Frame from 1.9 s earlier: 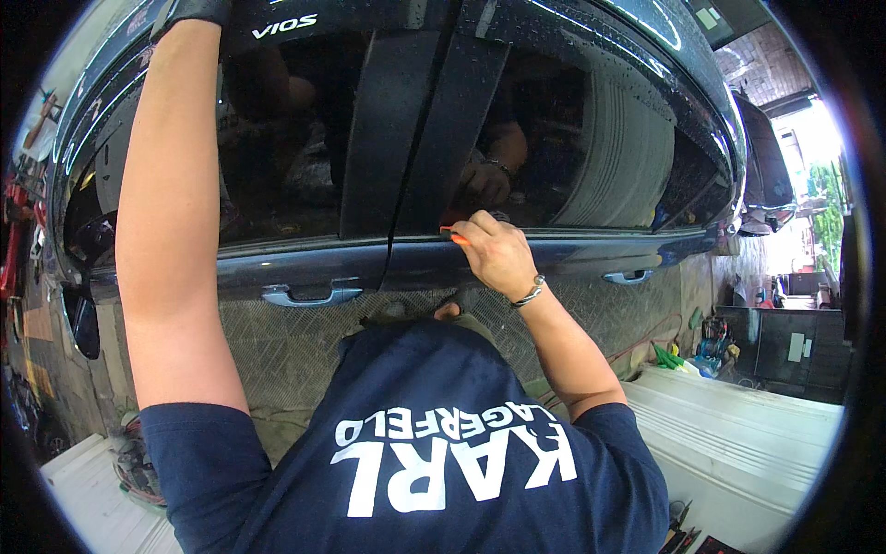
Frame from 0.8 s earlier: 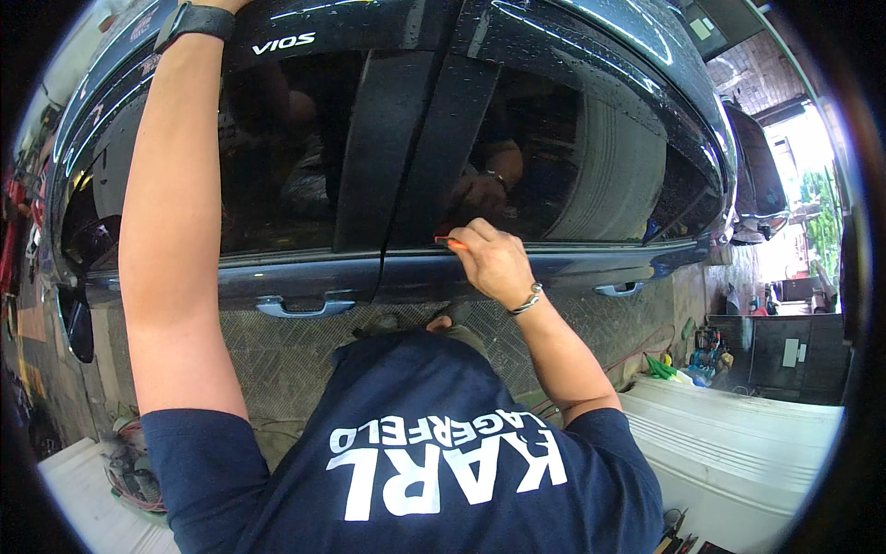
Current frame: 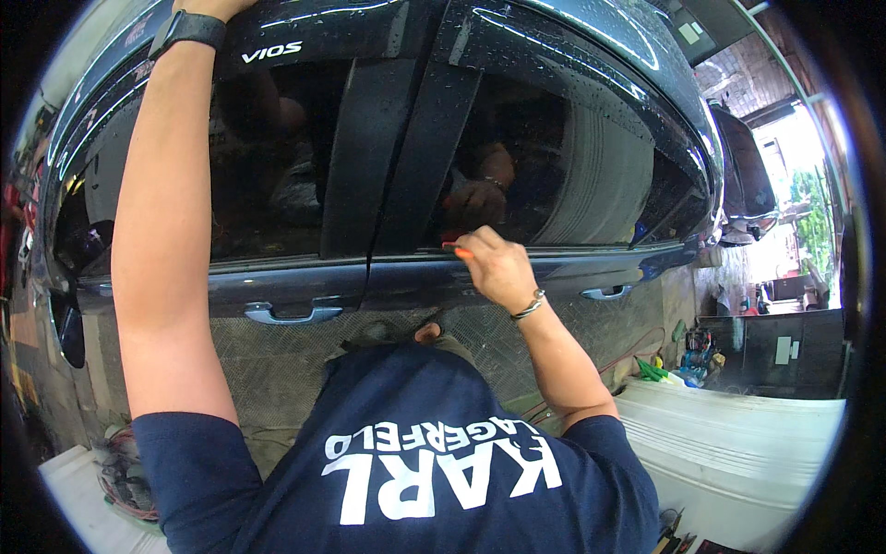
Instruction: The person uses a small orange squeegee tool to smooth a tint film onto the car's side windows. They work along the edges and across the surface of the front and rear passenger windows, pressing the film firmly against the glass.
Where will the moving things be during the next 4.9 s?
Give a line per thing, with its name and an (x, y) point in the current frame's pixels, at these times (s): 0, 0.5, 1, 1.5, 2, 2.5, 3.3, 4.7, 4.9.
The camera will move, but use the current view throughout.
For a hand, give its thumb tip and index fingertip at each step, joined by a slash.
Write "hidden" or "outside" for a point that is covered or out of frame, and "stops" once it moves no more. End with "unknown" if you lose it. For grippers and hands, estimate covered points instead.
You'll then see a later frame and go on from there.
orange and black squeegee tool: (457, 249) (485, 229) (478, 238) (471, 243) (503, 221) (504, 229) (512, 233) (535, 230) (527, 240)
right hand: (465, 251)/(461, 243) (485, 236)/(482, 226) (484, 238)/(482, 231) (479, 243)/(477, 234) (502, 228)/(500, 220) (508, 233)/(505, 225) (515, 236)/(514, 230) (538, 235)/(537, 228) (531, 241)/(529, 234)

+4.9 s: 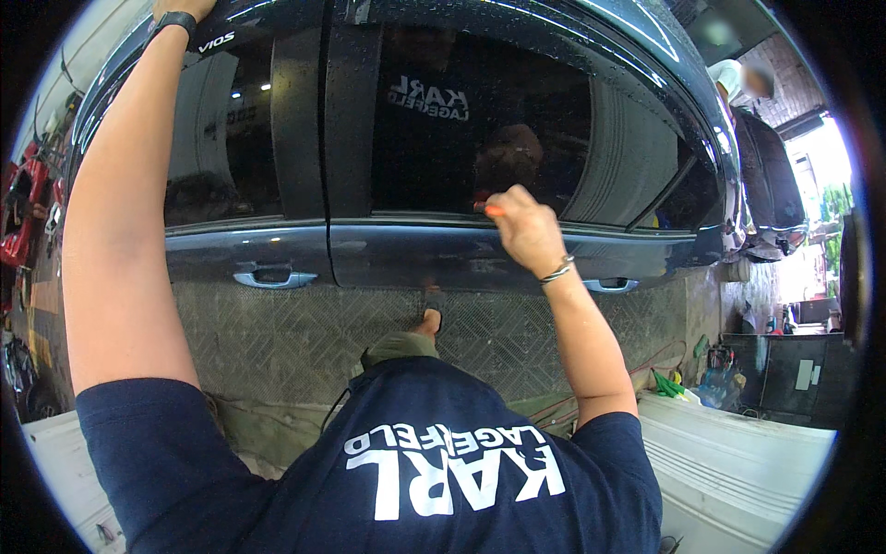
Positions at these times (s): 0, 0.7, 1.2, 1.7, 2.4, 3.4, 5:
orange and black squeegee tool: (490, 209) (517, 185) (508, 205) (506, 218) (529, 205) (545, 211) (580, 217)
right hand: (495, 210)/(492, 202) (519, 196)/(518, 186) (514, 209)/(513, 201) (513, 219)/(512, 211) (535, 208)/(533, 202) (551, 212)/(550, 206) (583, 221)/(582, 214)

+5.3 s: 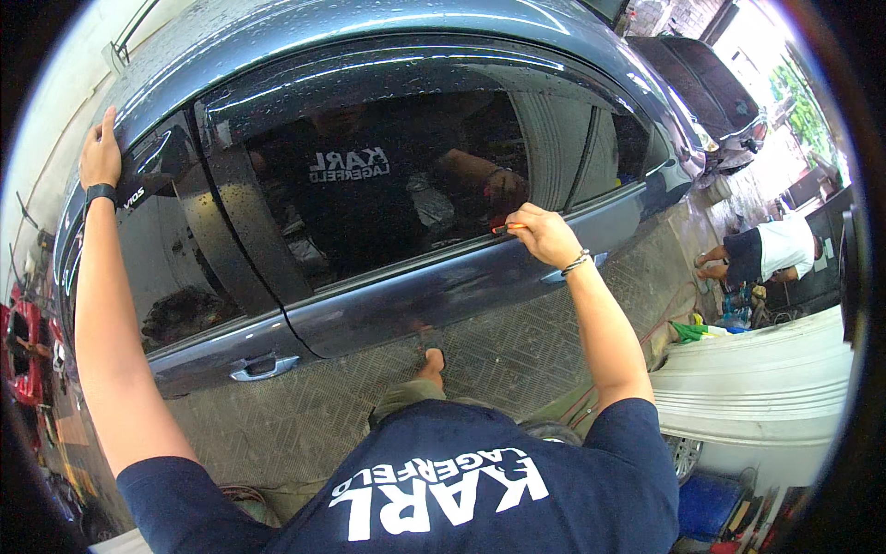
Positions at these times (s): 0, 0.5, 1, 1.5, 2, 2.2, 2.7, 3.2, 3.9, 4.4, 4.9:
orange and black squeegee tool: (508, 227) (520, 214) (539, 191) (537, 203) (534, 222) (537, 195) (545, 207) (548, 216) (561, 198) (561, 212) (560, 210)
right hand: (512, 226)/(509, 220) (525, 217)/(523, 211) (544, 200)/(542, 194) (542, 208)/(541, 201) (538, 220)/(535, 214) (541, 203)/(540, 196) (549, 210)/(548, 204) (550, 216)/(548, 209) (569, 204)/(568, 196) stops

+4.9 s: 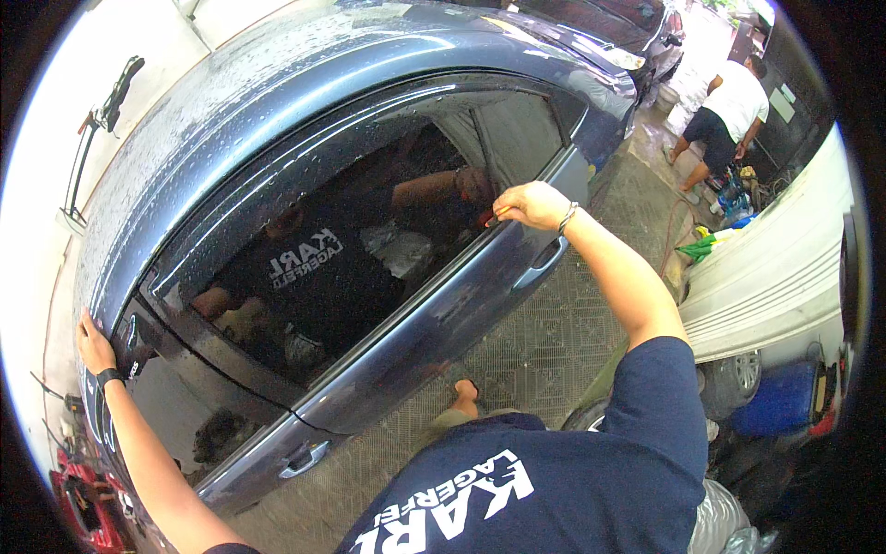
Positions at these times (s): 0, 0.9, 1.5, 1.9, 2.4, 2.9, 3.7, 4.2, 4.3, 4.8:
orange and black squeegee tool: (496, 219) (506, 234) (478, 239) (465, 294) (513, 336) (486, 273) (450, 253) (465, 226) (477, 217) (478, 223)
left hand: (85, 309)/(86, 314) (85, 306)/(86, 312) (81, 307)/(78, 304) (85, 304)/(83, 309) (74, 317)/(61, 327) (485, 300)/(470, 285) (453, 260)/(444, 260) (467, 230)/(455, 235) (477, 223)/(467, 229) (479, 230)/(468, 234)
right hand: (503, 217)/(499, 207) (510, 237)/(511, 237) (475, 243)/(483, 241) (472, 295)/(467, 288) (512, 338)/(508, 329) (491, 278)/(484, 273) (491, 17)/(494, 4) (486, 25)/(489, 19) stops

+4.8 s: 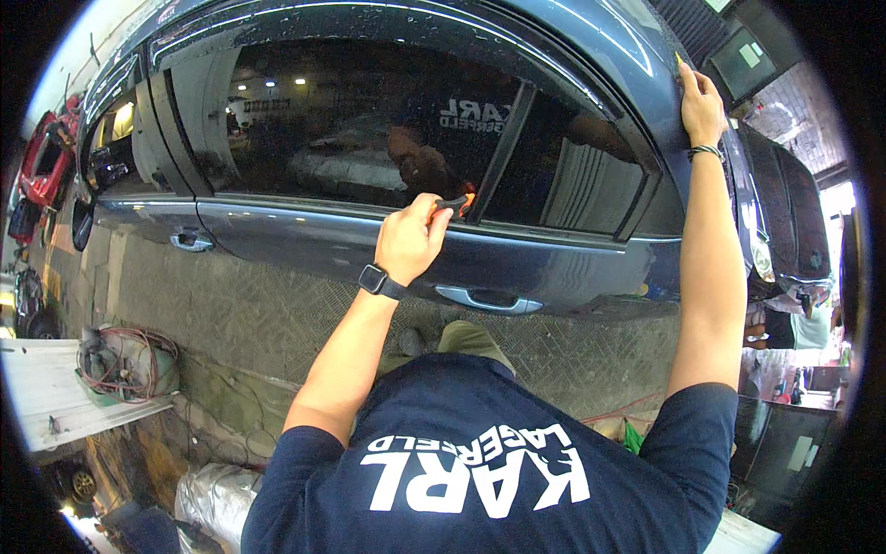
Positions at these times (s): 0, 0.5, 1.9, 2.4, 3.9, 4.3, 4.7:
orange and black squeegee tool: (450, 205) (439, 208) (416, 186) (403, 182) (449, 174) (448, 167) (455, 163)
left hand: (442, 211)/(431, 203) (432, 212)/(423, 205) (416, 191)/(409, 184) (405, 187)/(399, 180) (443, 177)/(433, 169) (440, 170)/(429, 161) (444, 167)/(433, 159)

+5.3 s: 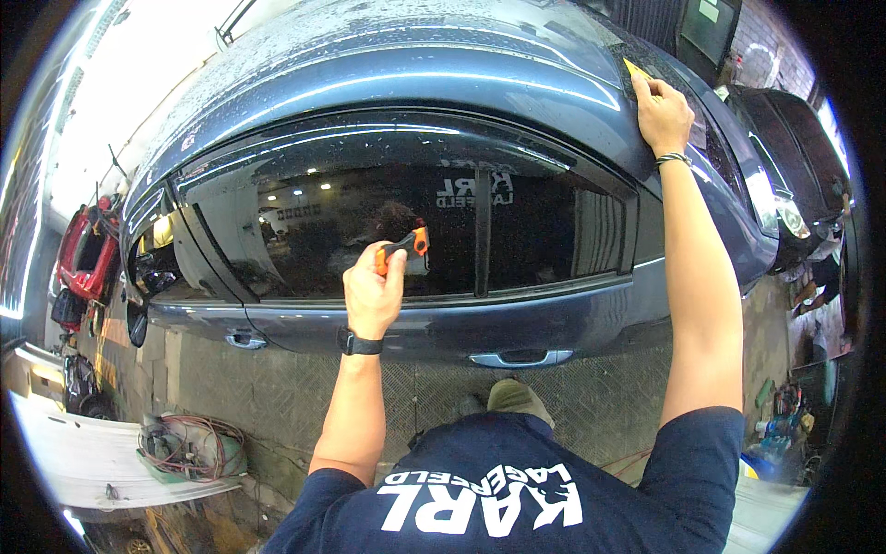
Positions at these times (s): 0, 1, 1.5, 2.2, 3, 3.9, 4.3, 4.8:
orange and black squeegee tool: (403, 248) (418, 233) (440, 222) (419, 209) (435, 194) (397, 190) (419, 185) (435, 191)
left hand: (406, 250)/(399, 246) (416, 238)/(408, 233) (431, 230)/(422, 224) (419, 212)/(409, 211) (431, 200)/(417, 201) (399, 193)/(394, 190) (415, 189)/(408, 185) (427, 195)/(418, 193)

